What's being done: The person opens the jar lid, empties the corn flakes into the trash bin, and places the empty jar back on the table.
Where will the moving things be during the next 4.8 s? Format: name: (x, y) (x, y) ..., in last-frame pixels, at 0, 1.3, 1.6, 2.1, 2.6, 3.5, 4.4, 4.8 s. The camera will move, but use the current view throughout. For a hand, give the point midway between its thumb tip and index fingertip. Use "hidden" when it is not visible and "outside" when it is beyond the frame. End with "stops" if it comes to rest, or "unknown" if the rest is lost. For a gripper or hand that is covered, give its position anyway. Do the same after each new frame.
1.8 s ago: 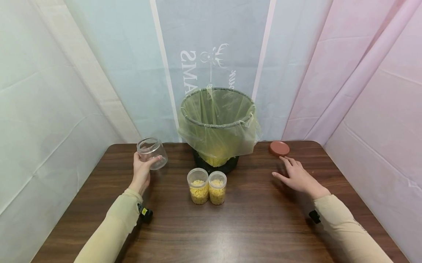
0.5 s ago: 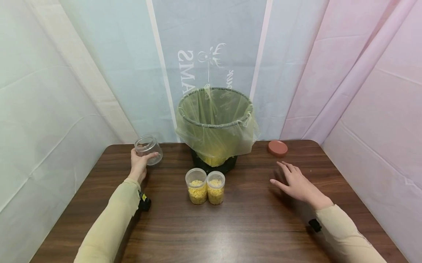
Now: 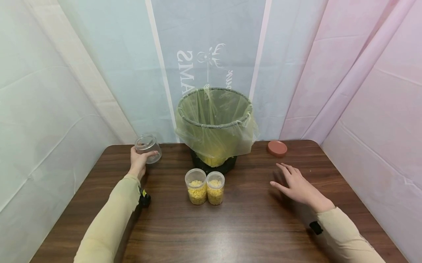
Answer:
left hand: (148, 148) (147, 149) (146, 150) (140, 147) (140, 150) (170, 167) (184, 175) (185, 176)

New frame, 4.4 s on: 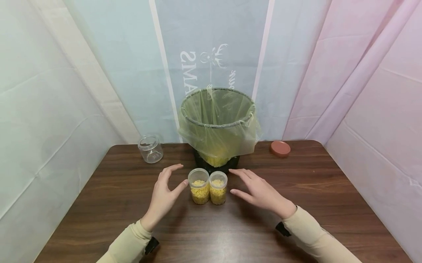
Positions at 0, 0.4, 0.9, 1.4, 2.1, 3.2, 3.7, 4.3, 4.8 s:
slim clear jar of corn flakes: (218, 189) (218, 189) (218, 189) (218, 190) (221, 190) (227, 183) stops
small clear plastic lid: (218, 178) (218, 178) (218, 178) (219, 179) (224, 179) (241, 173) (246, 172) stops
left hand: (187, 174) (188, 175) (188, 174) (191, 176) (200, 177) (220, 184) (227, 186) stops
right hand: (234, 182) (225, 183) (222, 183) (222, 183) (228, 183) (244, 175) (249, 175) (249, 173) (251, 164)

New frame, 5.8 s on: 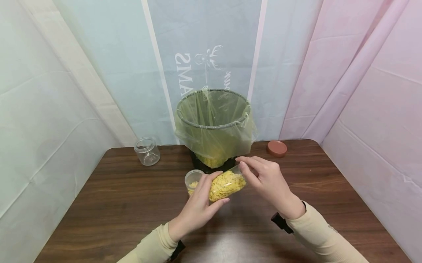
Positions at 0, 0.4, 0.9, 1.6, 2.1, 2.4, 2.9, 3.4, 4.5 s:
small clear plastic lid: hidden hidden hidden (245, 173) (245, 170) (245, 170) (242, 164) (243, 166) (247, 168)
right hand: (243, 165) (243, 165) (244, 167) (244, 170) (246, 168) (248, 159) (246, 161) (245, 164) (249, 157)

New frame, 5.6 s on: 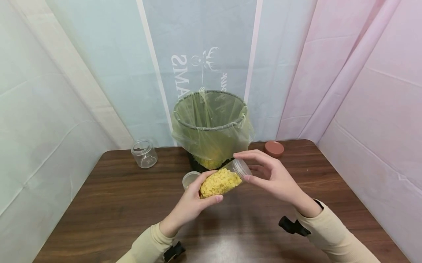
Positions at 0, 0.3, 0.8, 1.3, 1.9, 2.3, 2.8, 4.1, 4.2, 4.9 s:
slim clear jar of corn flakes: (224, 180) (225, 182) (225, 181) (224, 179) (225, 181) (225, 182) (225, 182) (221, 172) (219, 172) (209, 169)
small clear plastic lid: (242, 169) (243, 170) (244, 170) (243, 167) (244, 170) (244, 169) (245, 167) (256, 160) (257, 160) (262, 161)
left hand: (225, 185) (226, 188) (227, 187) (226, 184) (227, 187) (227, 187) (229, 189) (226, 183) (226, 183) (215, 178)
right hand: (244, 168) (245, 171) (245, 160) (242, 165) (244, 170) (246, 162) (243, 165) (256, 158) (256, 157) (262, 158)

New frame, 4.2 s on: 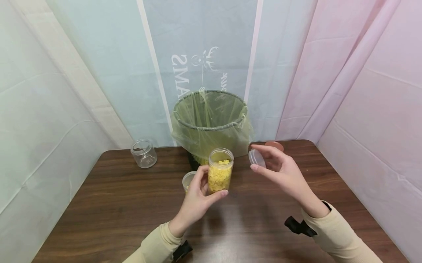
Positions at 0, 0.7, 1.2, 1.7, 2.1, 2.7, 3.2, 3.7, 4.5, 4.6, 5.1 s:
slim clear jar of corn flakes: (220, 172) (209, 169) (200, 167) (194, 167) (189, 168) (185, 169) (181, 169) (178, 170) (174, 171) stops
small clear plastic lid: (257, 160) (262, 161) (268, 162) (273, 161) (276, 162) stops
left hand: (226, 183) (215, 178) (206, 175) (200, 175) (196, 176) (192, 176) (189, 177) (185, 177) (182, 180) stops
right hand: (257, 157) (262, 158) (267, 159) (274, 159) (277, 159) (280, 160) (282, 160) (282, 160) (282, 163) stops

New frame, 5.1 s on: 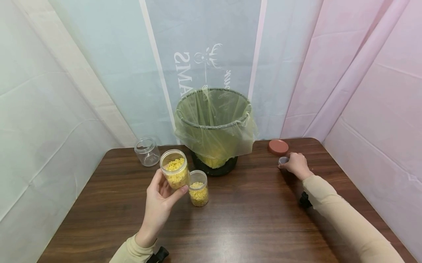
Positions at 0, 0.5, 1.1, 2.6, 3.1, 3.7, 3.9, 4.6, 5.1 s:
slim clear jar of corn flakes: (175, 170) (176, 170) (176, 169) (175, 155) (177, 150) (175, 149) (175, 149) (174, 148) (173, 144)
left hand: (183, 179) (184, 179) (184, 177) (182, 162) (184, 158) (183, 158) (183, 157) (181, 156) (176, 151)
right hand: (288, 163) (287, 161) (288, 161) (284, 138) (274, 131) (258, 118) (254, 115) (251, 112) (251, 112)

